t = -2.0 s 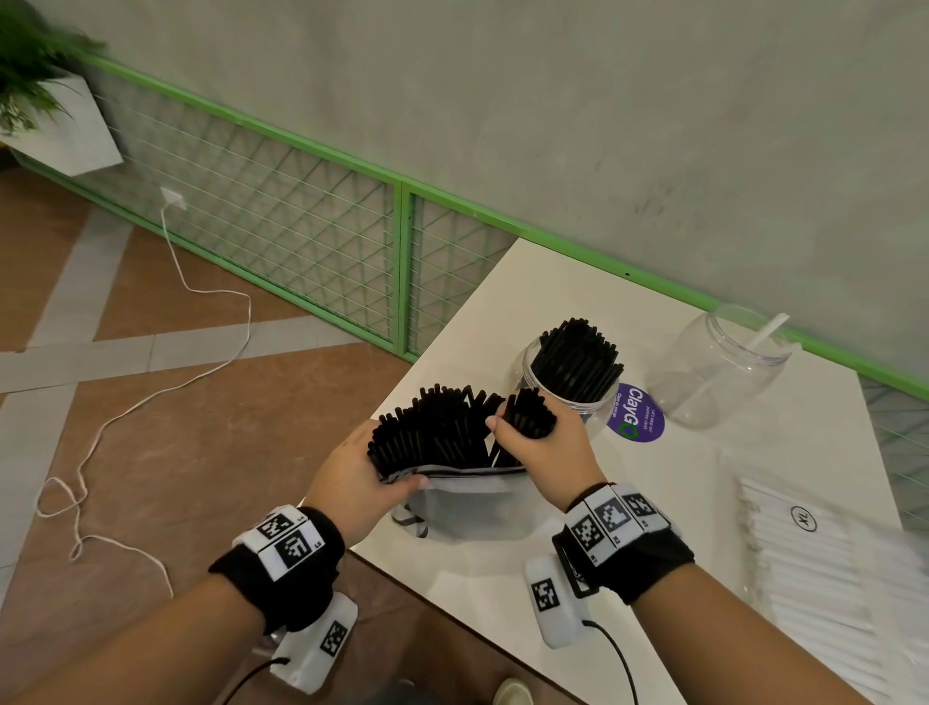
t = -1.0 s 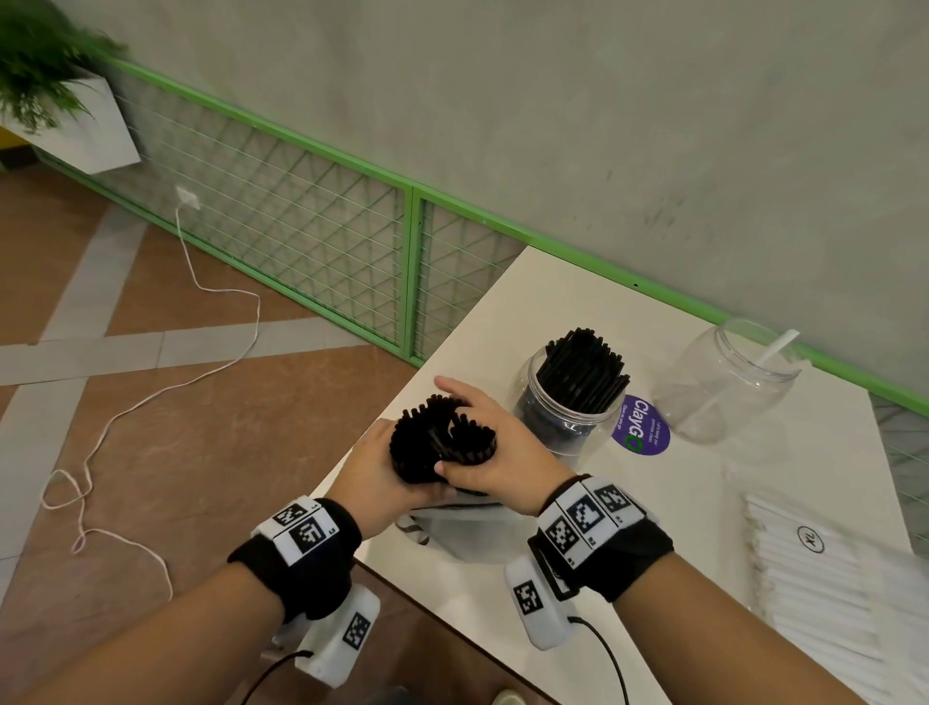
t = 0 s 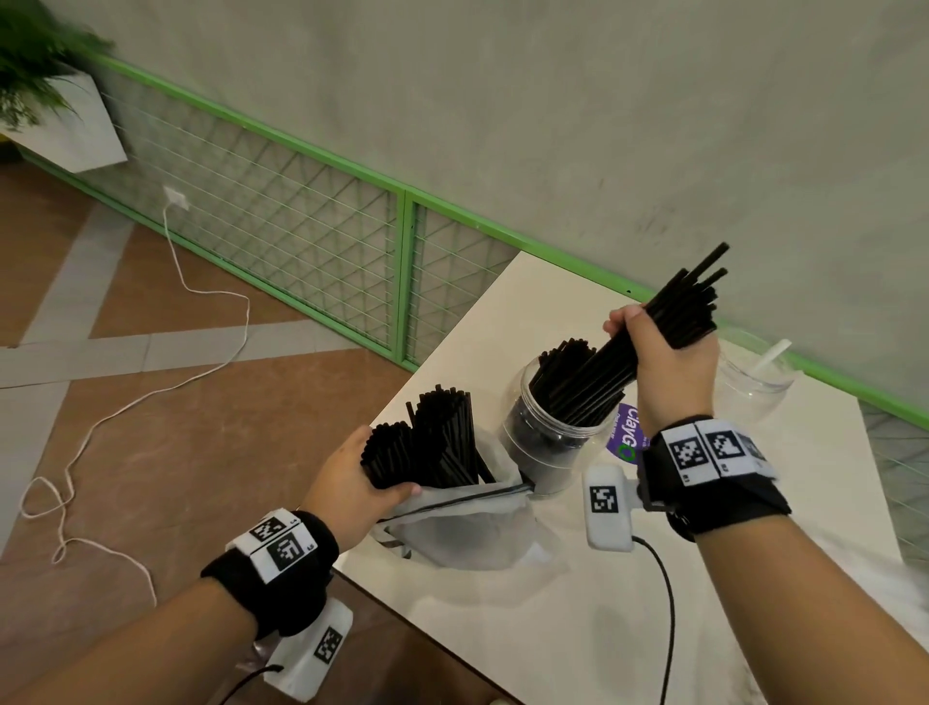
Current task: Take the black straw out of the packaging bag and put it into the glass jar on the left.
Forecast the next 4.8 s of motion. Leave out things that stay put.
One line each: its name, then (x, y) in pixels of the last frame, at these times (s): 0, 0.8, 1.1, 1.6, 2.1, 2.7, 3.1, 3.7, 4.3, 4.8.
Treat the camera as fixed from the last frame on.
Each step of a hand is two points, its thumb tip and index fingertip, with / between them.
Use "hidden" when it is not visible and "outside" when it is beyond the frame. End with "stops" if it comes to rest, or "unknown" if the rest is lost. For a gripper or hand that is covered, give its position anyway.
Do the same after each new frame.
bunch of black straws: (639, 340) (559, 367) hidden hidden hidden hidden hidden hidden hidden hidden
bunch of black straws: hidden hidden hidden hidden hidden hidden hidden (471, 461) (585, 387) (628, 351)
frosted bag with black zip: (460, 520) (467, 523) (466, 523) (465, 523) (464, 522) (463, 521) (462, 524) (452, 541) (462, 524) (464, 524)
left hand: (419, 487)/(399, 447) (418, 488)/(404, 454) (418, 485)/(406, 449) (420, 487)/(401, 445) (417, 488)/(401, 447) (413, 487)/(401, 448) (413, 489)/(400, 451) (428, 501)/(408, 457) (422, 489)/(408, 459) (419, 491)/(406, 465)
right hand: (625, 310)/(619, 312) (527, 365)/(567, 318) (526, 361)/(538, 352) (546, 365)/(563, 323) (535, 358)/(537, 356) (557, 350)/(568, 334) (557, 384)/(558, 363) (450, 483)/(461, 466) (583, 344)/(580, 343) (633, 313)/(637, 311)

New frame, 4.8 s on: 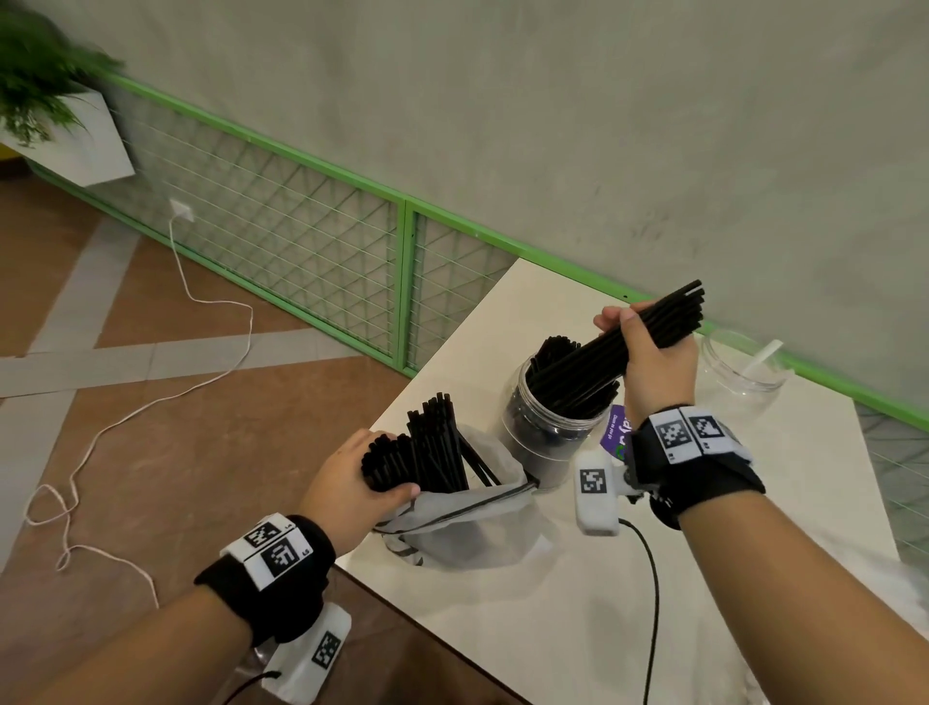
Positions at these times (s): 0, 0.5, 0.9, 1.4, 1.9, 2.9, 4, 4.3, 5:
bunch of black straws: (620, 349) (567, 375) hidden hidden hidden hidden hidden hidden hidden
bunch of black straws: hidden hidden hidden hidden hidden (442, 432) (505, 448) (590, 368) (624, 326)
frosted bag with black zip: (463, 516) (463, 516) (460, 514) (459, 508) (457, 508) (445, 525) (452, 526) (468, 511) (466, 505)
right hand: (623, 312)/(627, 310) (566, 352)/(585, 331) (523, 356)/(538, 341) (538, 344)/(546, 316) (549, 330)/(552, 327) (421, 481)/(455, 396) (471, 467)/(482, 465) (556, 353)/(549, 352) (592, 320)/(590, 316)

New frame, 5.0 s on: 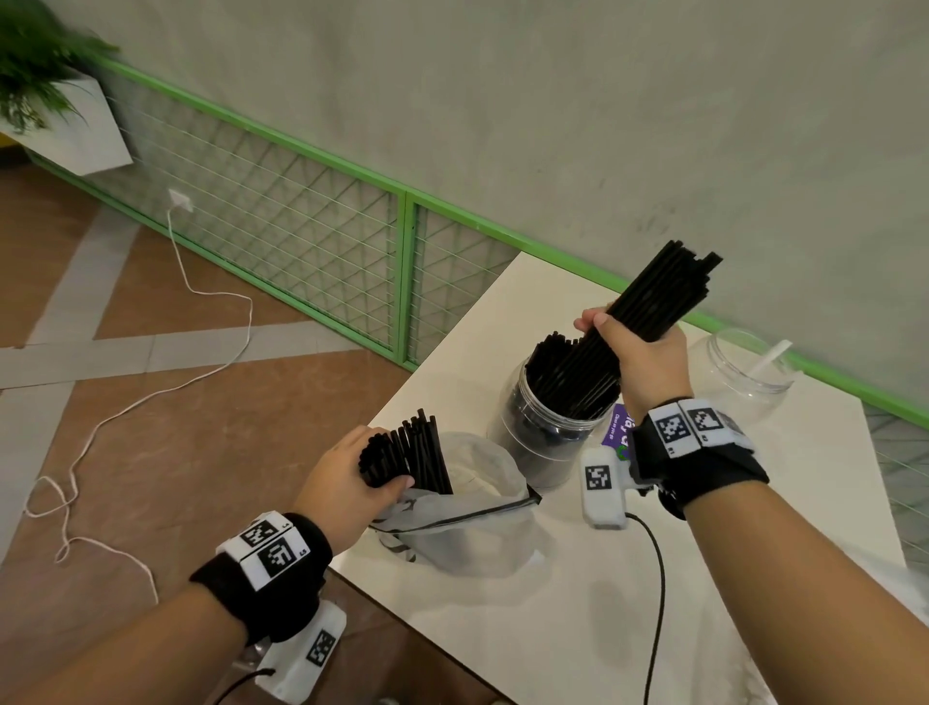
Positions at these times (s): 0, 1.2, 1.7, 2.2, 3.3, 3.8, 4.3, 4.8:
bunch of black straws: (629, 327) (554, 373) hidden hidden hidden hidden hidden hidden
bunch of black straws: (408, 456) (408, 458) (405, 458) (400, 461) (406, 459) (411, 455) (437, 454) (443, 454)
frosted bag with black zip: (462, 512) (461, 512) (459, 513) (456, 514) (439, 532) (435, 533) (442, 535) (445, 535)
left hand: (413, 478)/(402, 460) (411, 481)/(403, 462) (411, 482)/(401, 463) (405, 482)/(396, 462) (409, 483)/(402, 464) (412, 477)/(391, 444) (423, 486)/(420, 430) (422, 468)/(421, 464)
right hand: (595, 320)/(593, 316) (555, 352)/(550, 340) (526, 383)/(530, 338) (547, 336)/(545, 339) (400, 471)/(413, 442) (380, 478)/(394, 443) (413, 456)/(412, 442) (412, 461)/(423, 441)

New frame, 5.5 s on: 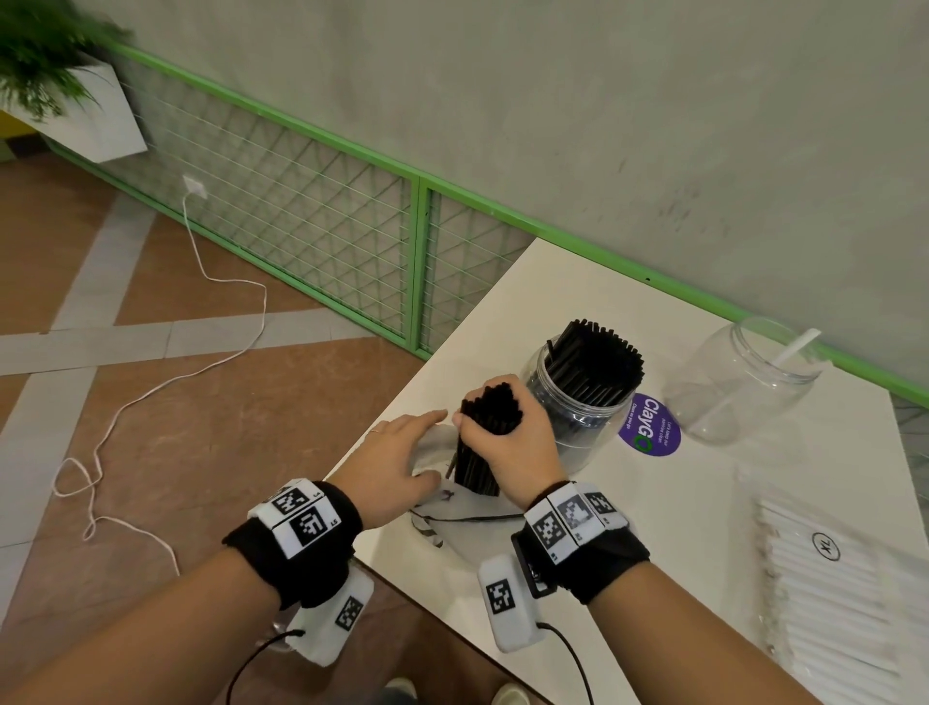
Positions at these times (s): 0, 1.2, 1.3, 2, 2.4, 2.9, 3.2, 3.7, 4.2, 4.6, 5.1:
bunch of black straws: (486, 433) (598, 395) (664, 359) (671, 313) (672, 297) (688, 311) (715, 344) (665, 325) (656, 323) (650, 334) (635, 339)
frosted bag with black zip: (464, 516) (489, 511) (505, 504) (533, 496) stops
left hand: (437, 469)/(446, 410) (427, 470)/(453, 434) (444, 461)/(460, 420) (589, 407)/(562, 298) (593, 406)/(564, 310) (592, 404)/(561, 314) (585, 389)/(556, 315) (573, 396)/(566, 322) (681, 349)/(669, 311) (676, 360)/(646, 335) (603, 420)/(574, 307)
right hand: (455, 416)/(477, 404) (539, 425)/(540, 426) (583, 389)/(585, 389) (611, 326)/(618, 323) (611, 317)/(616, 319) (617, 329)/(623, 331) (639, 337)/(638, 341) (598, 351)/(610, 347) (588, 365)/(619, 339) (658, 318)/(697, 254) (613, 326)/(634, 300)

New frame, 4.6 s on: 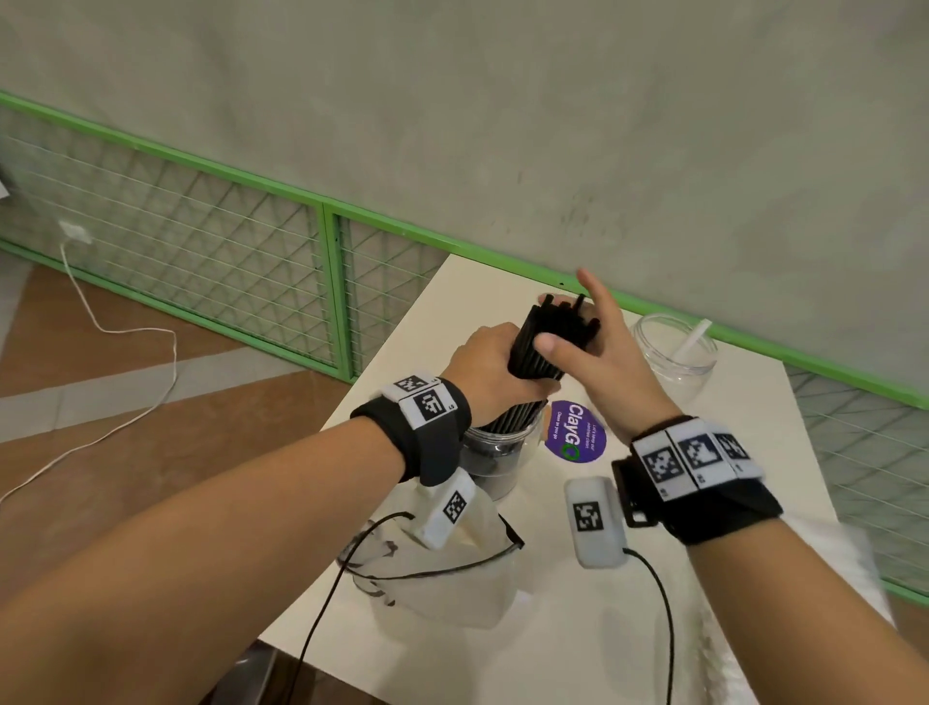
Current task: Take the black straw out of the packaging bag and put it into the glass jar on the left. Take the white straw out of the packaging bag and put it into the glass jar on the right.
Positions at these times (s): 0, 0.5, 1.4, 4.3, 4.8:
glass jar with one white straw: (666, 366) (666, 366) (666, 366) (626, 464) (686, 480)
clear bag of white straws: (813, 581) (813, 581) (813, 581) (813, 581) (807, 648)
left hand: (569, 379)/(542, 353) (511, 448)/(470, 333) (498, 439)/(449, 337) unknown
right hand: (536, 344)/(573, 270) (506, 350)/(521, 322) (477, 410)/(483, 353) (617, 502)/(615, 453) (718, 587)/(719, 549)

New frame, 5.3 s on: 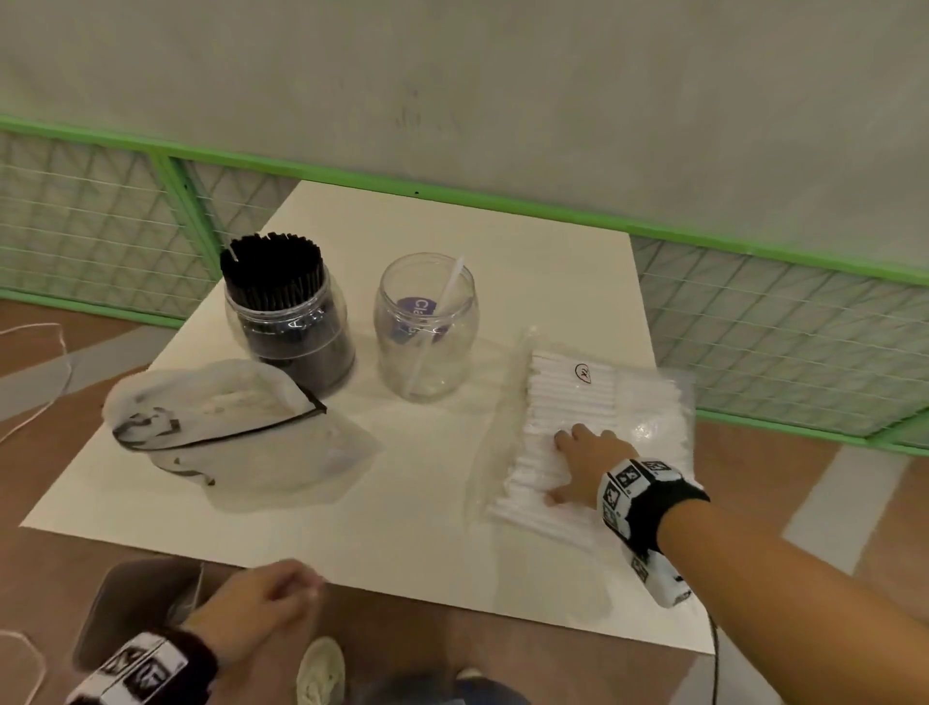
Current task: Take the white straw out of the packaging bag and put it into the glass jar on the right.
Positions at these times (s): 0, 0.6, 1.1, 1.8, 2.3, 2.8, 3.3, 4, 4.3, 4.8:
clear bag of white straws: (595, 448) (576, 538) (569, 490) (671, 380) (741, 443) (797, 453) (620, 394) (569, 397) (583, 408) (531, 354)
left hand: (314, 598)/(321, 596) (456, 431)/(458, 435) (457, 372)/(465, 376) (578, 343)/(579, 329) (685, 200)/(694, 191) (733, 178)/(728, 197) (441, 231)/(455, 236) (382, 252)/(390, 255) (462, 226)/(473, 239) (368, 393)/(357, 388)
right hand: (541, 498)/(558, 440) (519, 474)/(530, 471) (602, 359)/(595, 360) (708, 277)/(733, 226) (728, 281)/(734, 256) (729, 189)/(739, 196) (710, 287)/(715, 296) (716, 314)/(715, 323) (565, 311)/(570, 233) (610, 203)/(618, 222)

